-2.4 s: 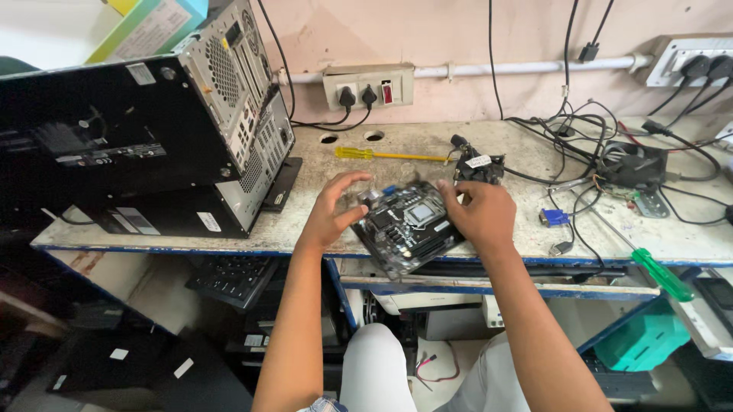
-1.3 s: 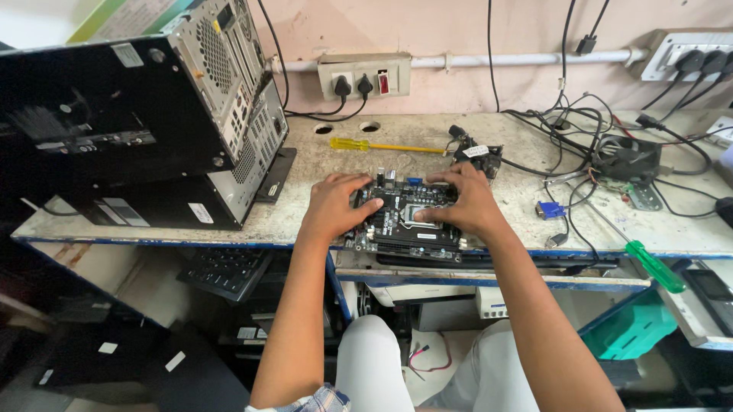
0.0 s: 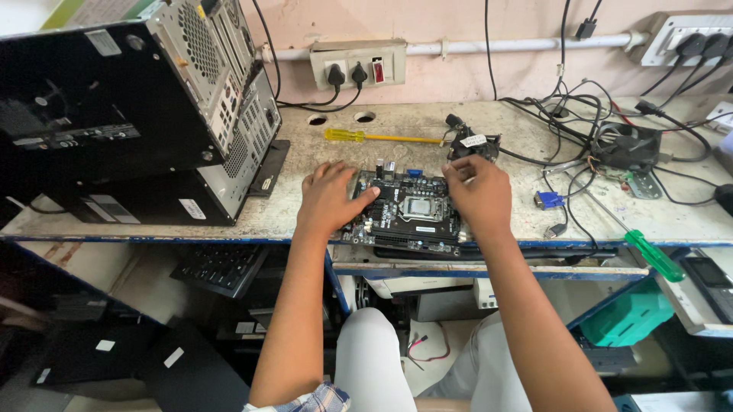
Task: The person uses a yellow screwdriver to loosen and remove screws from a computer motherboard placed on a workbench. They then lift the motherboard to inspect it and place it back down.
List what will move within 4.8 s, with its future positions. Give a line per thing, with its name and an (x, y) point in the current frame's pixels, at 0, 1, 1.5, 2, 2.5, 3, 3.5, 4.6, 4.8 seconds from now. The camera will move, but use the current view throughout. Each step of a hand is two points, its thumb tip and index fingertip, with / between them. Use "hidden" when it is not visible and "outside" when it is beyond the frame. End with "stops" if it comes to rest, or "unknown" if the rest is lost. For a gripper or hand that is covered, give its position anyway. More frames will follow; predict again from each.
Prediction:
black computer motherboard: (403, 212) (405, 176) (404, 171) (404, 172) (404, 184) (405, 191) stops
left hand: (376, 193)/(354, 167) (374, 191)/(341, 134) (374, 189)/(340, 134) (373, 190)/(340, 134) (369, 194)/(337, 144) (353, 176)/(343, 155) (366, 186)/(349, 163) (333, 174)/(304, 170) (334, 175)/(300, 170)
right hand: (446, 168)/(457, 168) (441, 177)/(466, 121) (433, 180)/(466, 116) (438, 166)/(467, 117) (445, 164)/(452, 139) (446, 168)/(450, 150) (441, 172)/(450, 157) (447, 167)/(451, 163) (447, 167)/(451, 164)

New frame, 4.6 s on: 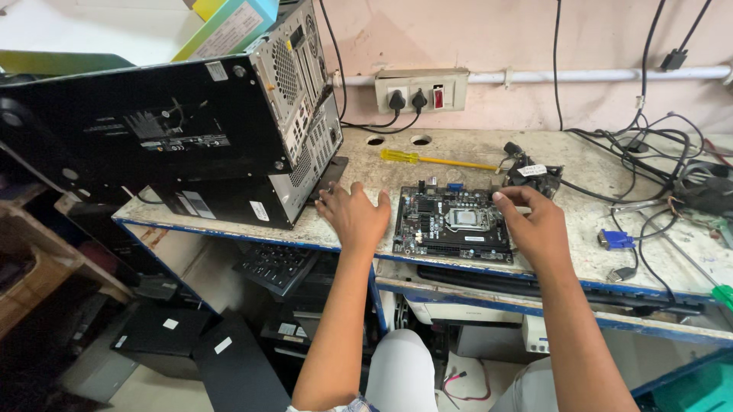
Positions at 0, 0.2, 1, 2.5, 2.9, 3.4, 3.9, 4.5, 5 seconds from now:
black computer motherboard: (452, 222) (452, 222) (453, 223) (452, 224) (443, 209) (438, 204) stops
left hand: (384, 193)/(358, 187) (385, 194)/(355, 187) (416, 205)/(407, 187) (431, 250)/(430, 233) (429, 236)/(421, 224) (429, 235)/(428, 220) (430, 236)/(430, 221) (434, 236)/(432, 221) (437, 238)/(435, 225)
right hand: (497, 197)/(502, 193) (497, 196)/(501, 194) (501, 200)/(496, 195) (508, 209)/(500, 201) (519, 205)/(514, 195) (498, 210)/(509, 194) (494, 210)/(505, 194) (498, 206)/(507, 195) (492, 215)/(504, 194)

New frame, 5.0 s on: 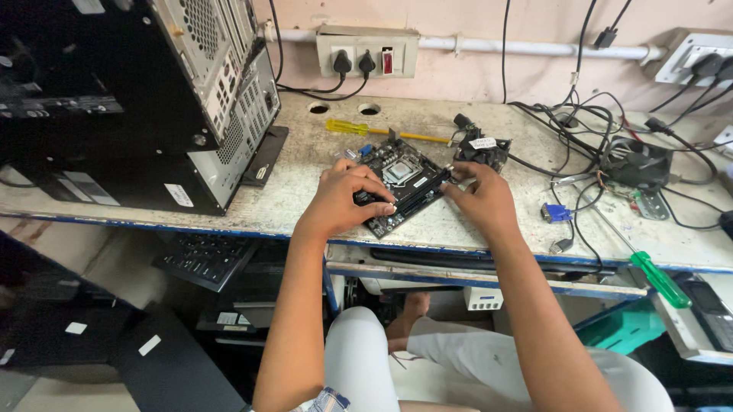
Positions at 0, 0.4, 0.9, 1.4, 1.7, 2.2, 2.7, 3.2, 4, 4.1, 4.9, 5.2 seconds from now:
left hand: (391, 217)/(389, 203) (381, 218)/(389, 200) (377, 217)/(389, 199) (381, 226)/(389, 207) (385, 230)/(389, 208) (385, 232)/(389, 209) (384, 231)/(387, 210) (384, 230)/(390, 208) (383, 232)/(386, 216) (383, 232)/(386, 216) (382, 219)/(378, 205) (375, 213)/(371, 189)
right hand: (444, 190)/(455, 168) (441, 198)/(452, 169) (441, 200)/(449, 174) (443, 196)/(453, 172) (444, 196)/(454, 173) (444, 196)/(452, 172) (444, 196)/(452, 167) (445, 196)/(452, 167) (444, 195)/(443, 170) (446, 194)/(443, 170) (446, 189)/(451, 180) (445, 190)/(452, 186)

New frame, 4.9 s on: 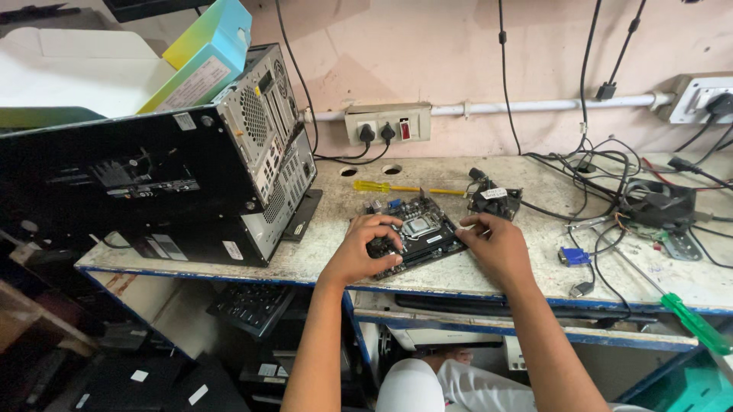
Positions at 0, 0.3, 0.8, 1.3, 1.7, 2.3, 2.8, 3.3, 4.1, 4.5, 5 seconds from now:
black computer motherboard: (410, 235) (411, 233) (414, 227) (422, 223) (414, 218) (415, 226) (418, 226) (413, 224) stops
left hand: (400, 263)/(396, 250) (395, 257)/(390, 236) (377, 239)/(367, 233) (384, 238)/(374, 247) (386, 238)/(369, 245) (406, 252)/(372, 243) (407, 250)/(377, 240) (404, 249)/(378, 243) (383, 235)/(369, 227) (385, 235)/(370, 225) (388, 239)/(368, 235)
right hand: (460, 233)/(466, 225) (461, 235)/(468, 230) (446, 249)/(452, 249) (435, 237)/(447, 241) (434, 231)/(447, 234) (443, 254)/(459, 245) (446, 258)/(462, 243) (453, 247)/(464, 236) (454, 235)/(465, 235) (453, 236)/(462, 237) (450, 240)/(468, 245)

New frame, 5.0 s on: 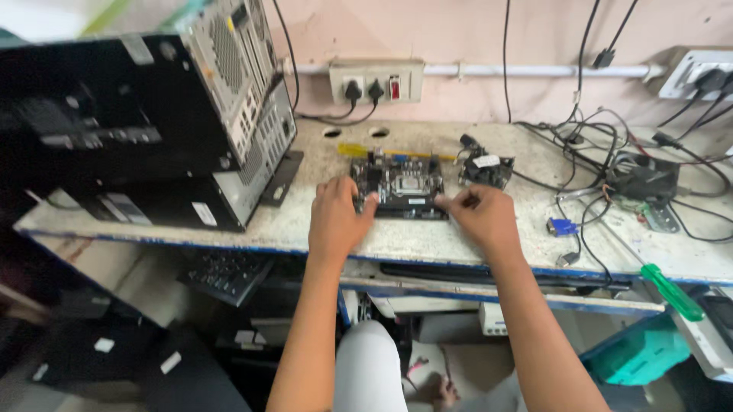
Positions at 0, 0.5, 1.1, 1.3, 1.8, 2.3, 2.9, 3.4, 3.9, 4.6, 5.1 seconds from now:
left hand: (377, 198)/(355, 193) (392, 214)/(363, 200) (383, 202)/(361, 196) (371, 195)/(350, 185) (369, 195)/(353, 185) (371, 195)/(350, 183) (396, 212)/(363, 203) (390, 210)/(365, 202) (393, 210)/(365, 197) (389, 210)/(367, 198) (387, 209)/(365, 202)
right hand: (441, 202)/(458, 208) (428, 213)/(456, 209) (431, 205)/(455, 205) (437, 197)/(453, 201) (442, 195)/(455, 201) (439, 197)/(454, 206) (424, 208)/(460, 215) (430, 206)/(458, 209) stops

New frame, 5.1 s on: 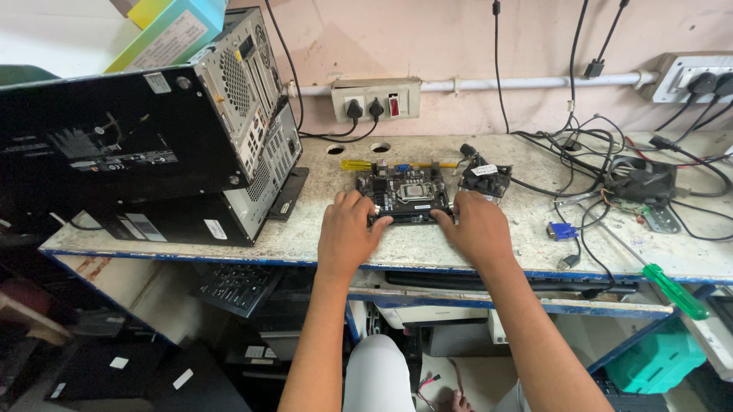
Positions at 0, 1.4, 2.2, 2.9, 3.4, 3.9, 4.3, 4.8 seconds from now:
left hand: (391, 221)/(370, 216) (383, 216)/(378, 211) (380, 210)/(347, 206) (382, 210)/(355, 218) (384, 209)/(351, 213) (403, 225)/(367, 216) (406, 231)/(367, 228) (403, 225)/(369, 225)
right hand: (434, 214)/(460, 217) (451, 206)/(458, 205) (439, 206)/(462, 223) (446, 203)/(460, 220) (456, 191)/(466, 211) (425, 220)/(462, 227) (427, 219)/(464, 228) (437, 216)/(461, 226)

